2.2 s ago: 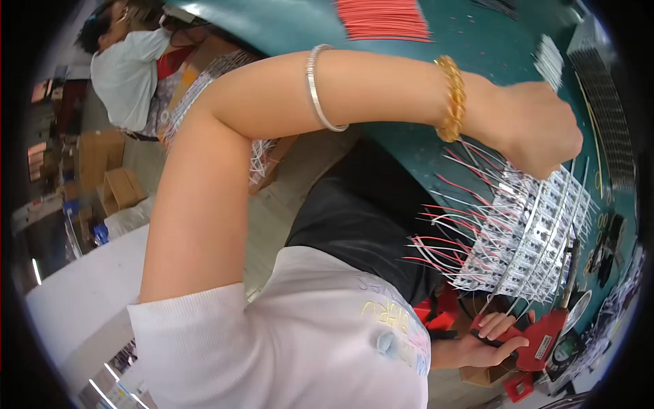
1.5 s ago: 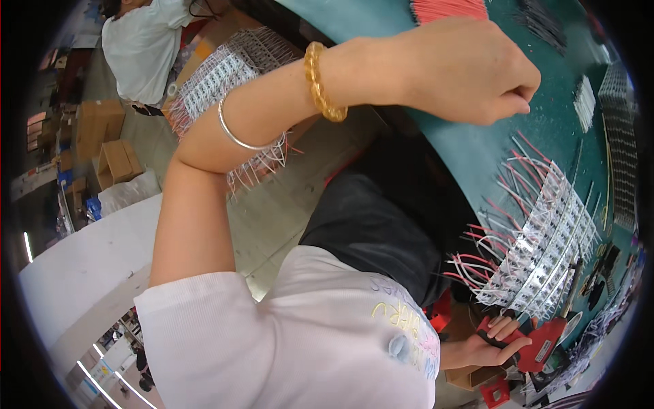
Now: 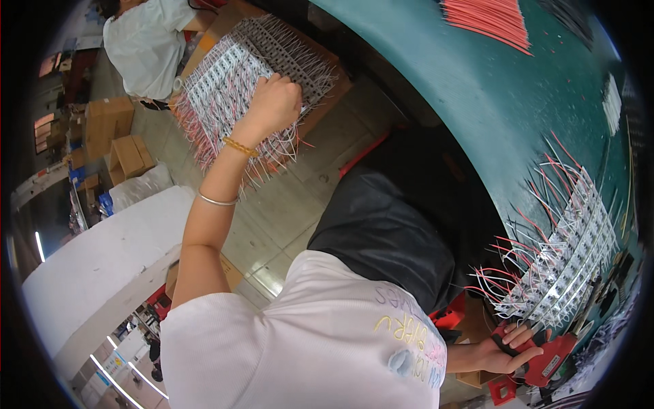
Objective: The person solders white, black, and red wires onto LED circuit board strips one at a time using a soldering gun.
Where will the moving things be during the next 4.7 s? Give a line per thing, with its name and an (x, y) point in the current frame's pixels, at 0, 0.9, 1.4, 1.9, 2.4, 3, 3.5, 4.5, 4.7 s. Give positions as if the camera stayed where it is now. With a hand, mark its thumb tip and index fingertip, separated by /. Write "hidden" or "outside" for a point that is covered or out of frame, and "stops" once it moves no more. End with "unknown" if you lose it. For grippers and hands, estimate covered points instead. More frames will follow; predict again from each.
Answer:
red soldering gun: (553, 354) (553, 355) (553, 351) (547, 345) (512, 355) (508, 359) (519, 356) stops
left hand: (293, 104)/(293, 104) (294, 95)/(294, 93) (292, 96)/(292, 95) (351, 151)/(338, 145) (556, 222)/(591, 215) (557, 218)/(593, 206) outside unknown
right hand: (542, 350)/(550, 327) (544, 350)/(553, 326) (542, 348)/(551, 323) (533, 336)/(543, 321) (498, 323)/(519, 330) (496, 336)/(512, 329) (507, 339)/(522, 333) (508, 342)/(521, 337) (506, 345)/(521, 336)

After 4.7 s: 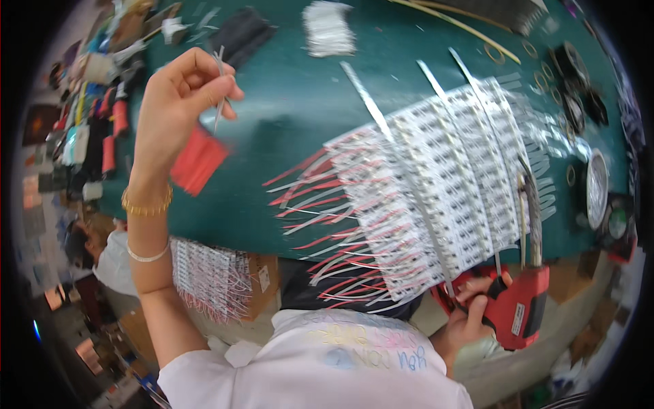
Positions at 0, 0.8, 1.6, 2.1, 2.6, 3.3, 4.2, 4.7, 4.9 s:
red soldering gun: (521, 294) (523, 276) (527, 280) (509, 282) (512, 283) (524, 294) (512, 293) stops
small bunch of white wires: (221, 90) (407, 132) (394, 168) (395, 166) (394, 163) (398, 180) (405, 184) hidden hidden
left hand: (230, 80)/(228, 80) (402, 140)/(392, 137) (401, 164)/(397, 165) (404, 163)/(397, 162) (405, 159)/(397, 158) (406, 180)/(399, 180) (406, 183)/(403, 185) (410, 179)/(404, 181) (405, 180)/(399, 179)
right hand: (482, 299)/(506, 270) (488, 309)/(496, 258) (495, 317)/(474, 296) (479, 320)/(477, 276) (483, 321)/(486, 265) (499, 336)/(487, 281) (488, 336)/(482, 278) (483, 331)/(484, 277) (488, 333)/(485, 274)

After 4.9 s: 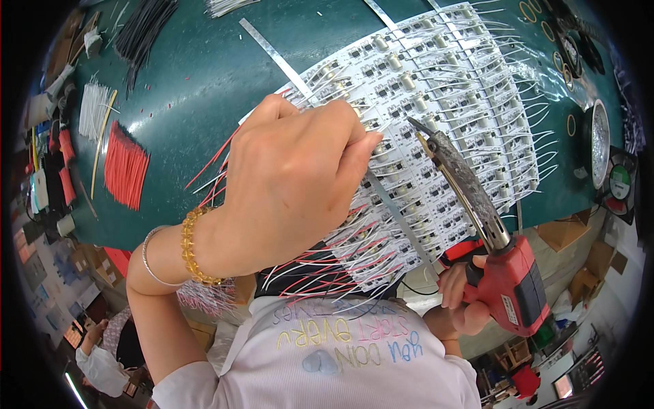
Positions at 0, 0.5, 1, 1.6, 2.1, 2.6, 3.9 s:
left hand: (357, 146)/(348, 147) (359, 140)/(356, 139) (363, 141)/(359, 145) (360, 141)/(359, 136) (357, 150)/(359, 146) (361, 140)/(355, 147) (362, 133)/(363, 142)
right hand: (479, 322)/(474, 247) (485, 334)/(468, 254) (482, 321)/(476, 243) (484, 319)/(477, 240) (485, 324)/(479, 245) (491, 317)/(455, 300) (481, 321)/(478, 246)

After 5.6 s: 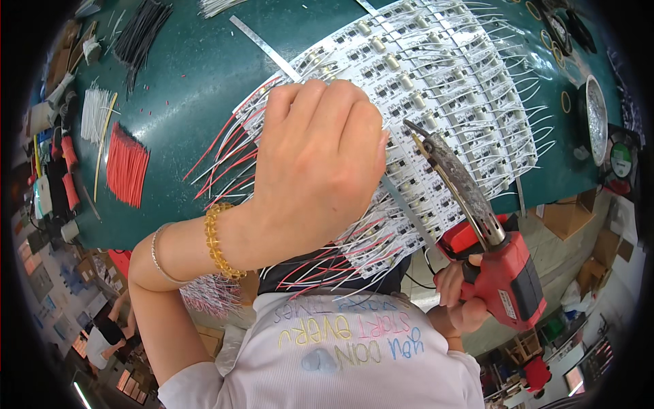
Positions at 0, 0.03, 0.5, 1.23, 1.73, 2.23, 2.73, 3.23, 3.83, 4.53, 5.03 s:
red soldering gun: (505, 270) (506, 271) (504, 279) (505, 278) (529, 256) (522, 241) (518, 255) (510, 299) (495, 292) (511, 292) (500, 304)
small bunch of white wires: hidden hidden hidden hidden hidden (103, 98) (153, 119) (377, 191) (378, 190) (374, 172) (404, 193)
left hand: (366, 134)/(364, 141) (367, 133)/(363, 140) (381, 152)/(379, 157) (379, 152)/(381, 157) (199, 87)/(193, 70) (102, 101)/(99, 108) (139, 138)/(137, 140) (376, 181)/(374, 186) (373, 181)/(373, 189) (362, 183)/(361, 186) (393, 197)/(392, 208)
right hand: (476, 320)/(467, 249) (476, 320)/(468, 247) (484, 328)/(474, 255) (480, 322)/(472, 249) (510, 292)/(506, 227) (502, 273)/(496, 223) (493, 300)/(488, 233) (483, 336)/(479, 273) (466, 311)/(465, 286) (486, 337)/(477, 269) (479, 349)/(478, 286)

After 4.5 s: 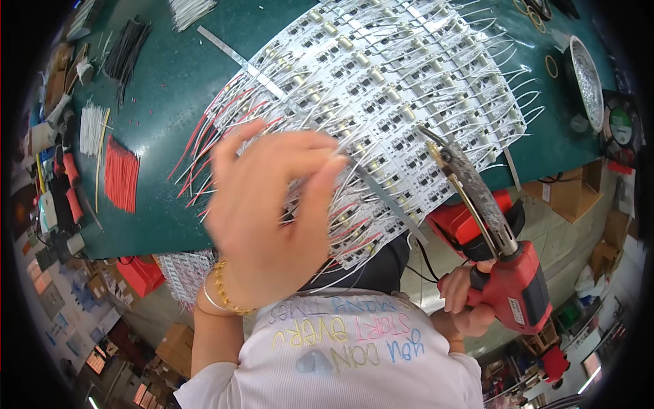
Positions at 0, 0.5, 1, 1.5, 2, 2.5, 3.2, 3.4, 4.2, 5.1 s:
red soldering gun: (513, 278) (503, 293) (502, 290) (499, 291) (510, 288) (517, 301) (505, 298) (506, 296) (498, 308) (501, 297)
small bunch of white wires: (337, 153) (377, 175) (385, 176) (386, 177) (373, 181) (400, 185) (402, 184) (400, 182) (411, 198) hidden
left hand: (327, 166)/(323, 168) (367, 181)/(366, 191) (372, 190)/(365, 197) (370, 181)/(371, 196) (353, 190)/(354, 200) (377, 188)/(379, 192) (377, 185)/(381, 192) (372, 186)/(378, 192) (394, 200)/(396, 217) (394, 214)/(390, 215)
right hand: (488, 329)/(474, 256) (482, 343)/(477, 274) (472, 326)/(466, 284) (474, 330)/(464, 273) (482, 337)/(475, 263) (493, 340)/(487, 275) (471, 341)/(473, 278) (481, 342)/(477, 275) (474, 346)/(473, 289) (474, 331)/(475, 275)

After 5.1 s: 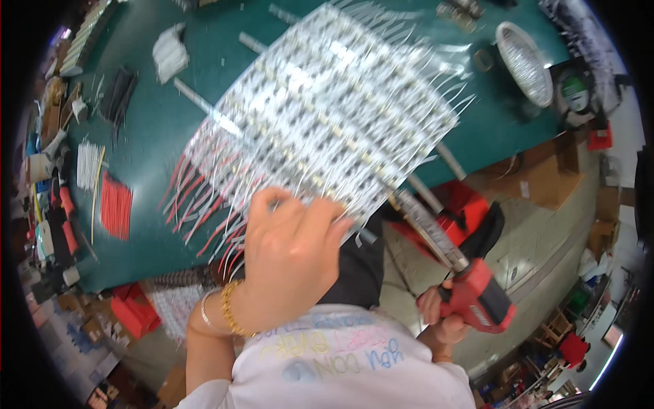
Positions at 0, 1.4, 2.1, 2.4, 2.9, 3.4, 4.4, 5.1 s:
red soldering gun: (474, 289) (481, 298) (465, 304) (469, 306) (477, 281) (523, 213) (522, 202) (432, 131)
small bunch of black wires: hidden hidden hidden hidden hidden hidden (104, 87) (225, 101)
left hand: (341, 224)/(334, 224) (348, 220)/(347, 221) (346, 229)/(347, 229) (352, 229)/(354, 228) (353, 233)/(351, 222) (116, 129)/(109, 124) (110, 80)/(111, 82) (231, 100)/(223, 103)
right hand: (451, 327)/(444, 275) (466, 335)/(452, 280) (447, 339)/(439, 297) (447, 341)/(438, 298) (450, 314)/(446, 255) (494, 231)/(516, 198) (481, 234)/(496, 172) (411, 209)/(415, 141)

